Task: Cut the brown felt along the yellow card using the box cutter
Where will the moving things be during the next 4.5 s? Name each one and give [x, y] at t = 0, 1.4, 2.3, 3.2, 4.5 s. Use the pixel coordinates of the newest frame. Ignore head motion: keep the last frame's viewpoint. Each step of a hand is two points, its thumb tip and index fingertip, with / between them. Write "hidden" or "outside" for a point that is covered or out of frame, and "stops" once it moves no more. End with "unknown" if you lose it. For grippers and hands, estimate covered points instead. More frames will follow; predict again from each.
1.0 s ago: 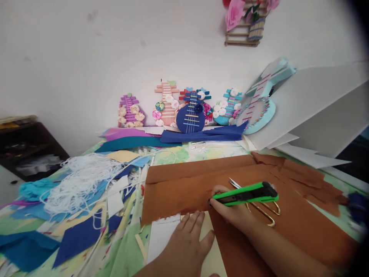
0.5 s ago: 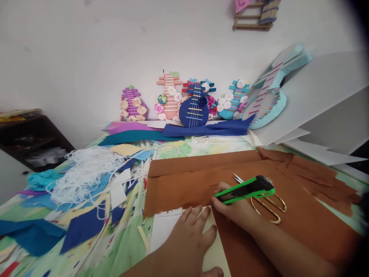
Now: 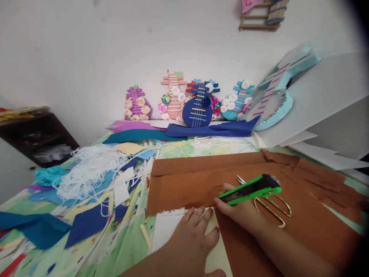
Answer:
green and black box cutter: [250, 190] [240, 191] [241, 185] [239, 185] [257, 200]
left hand: outside/[219, 231] outside/[219, 229] [230, 276]/[217, 219] [228, 276]/[217, 218] unknown
right hand: [215, 199]/[225, 202] [213, 204]/[223, 205] [214, 203]/[227, 205] [213, 202]/[226, 204] [218, 211]/[230, 213]

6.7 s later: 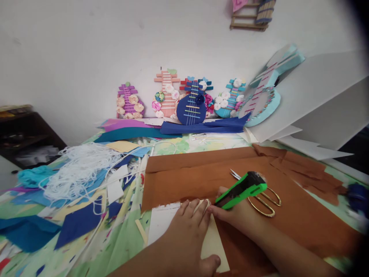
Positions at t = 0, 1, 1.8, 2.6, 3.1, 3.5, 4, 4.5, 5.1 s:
left hand: [221, 262]/[212, 209] [222, 263]/[213, 210] [222, 262]/[213, 209] [215, 262]/[215, 214] [213, 265]/[216, 213] [220, 265]/[217, 214] stops
right hand: [210, 206]/[222, 205] [211, 208]/[224, 204] [209, 211]/[224, 206] [211, 213]/[224, 208] stops

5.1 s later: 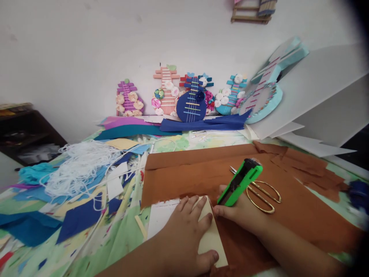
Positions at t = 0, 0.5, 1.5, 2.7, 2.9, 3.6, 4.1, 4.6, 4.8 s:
green and black box cutter: [240, 183] [239, 186] [239, 186] [238, 188] [237, 193] [237, 185] [234, 190] [245, 189] [243, 193]
left hand: [220, 259]/[215, 213] [219, 260]/[215, 211] [217, 260]/[215, 210] [215, 259]/[216, 211] [212, 261]/[214, 213] [210, 260]/[215, 210] [214, 260]/[215, 212] [211, 262]/[214, 215] [219, 260]/[215, 216]
right hand: [211, 209]/[225, 205] [211, 208]/[224, 207] [210, 210]/[226, 207] [210, 211]/[225, 210] [210, 214]/[222, 212] [213, 211]/[226, 209] [211, 215]/[225, 215] [213, 216]/[227, 211] [212, 221]/[225, 216]

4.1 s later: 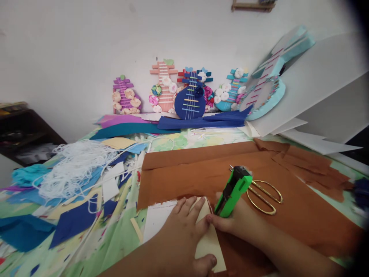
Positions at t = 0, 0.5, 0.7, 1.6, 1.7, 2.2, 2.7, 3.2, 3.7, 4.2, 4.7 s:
green and black box cutter: [234, 192] [246, 191] [243, 195] [241, 192] [240, 194] [239, 193] [238, 190] [236, 195] [238, 190] [237, 199] [237, 193]
right hand: [210, 218]/[224, 218] [211, 219]/[226, 214] [210, 225]/[224, 219] [209, 222]/[224, 218] [209, 221]/[223, 219] [208, 221]/[223, 217] [209, 224]/[224, 219] [209, 223]/[222, 222] [211, 222]/[226, 217] [211, 226]/[220, 226] [210, 222]/[224, 224]

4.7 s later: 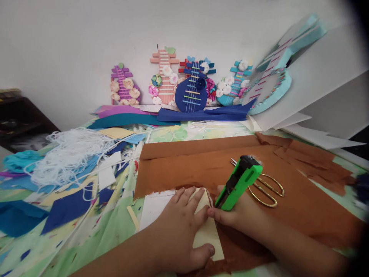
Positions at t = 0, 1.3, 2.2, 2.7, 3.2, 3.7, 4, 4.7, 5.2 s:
green and black box cutter: [238, 183] [240, 182] [243, 188] [234, 181] [241, 184] [246, 189] [250, 197] [248, 186] [243, 193]
left hand: [215, 254]/[212, 208] [215, 253]/[211, 207] [212, 252]/[211, 209] [207, 253]/[210, 208] [204, 253]/[215, 211] [209, 254]/[212, 217] [209, 255]/[213, 218] [209, 255]/[211, 218] [207, 250]/[212, 218]
right hand: [209, 211]/[224, 213] [210, 215]/[224, 213] [206, 219]/[223, 211] [217, 224]/[225, 219] [217, 230]/[227, 217] [212, 235]/[225, 220] [209, 229]/[219, 226] [211, 231]/[228, 218] [212, 240]/[215, 229]

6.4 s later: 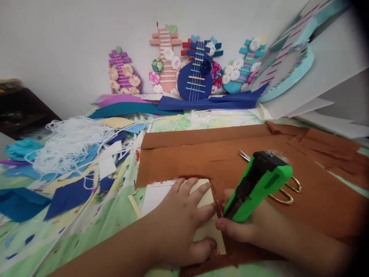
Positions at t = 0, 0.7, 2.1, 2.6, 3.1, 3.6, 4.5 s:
green and black box cutter: [257, 187] [254, 178] [249, 180] [251, 180] [247, 187] [250, 186] [248, 177]
right hand: [216, 222]/[213, 219] [220, 221]/[230, 215] [217, 227]/[223, 219] [227, 234]/[226, 219] [218, 235]/[217, 225] [218, 235]/[222, 227] [228, 219]/[220, 214]

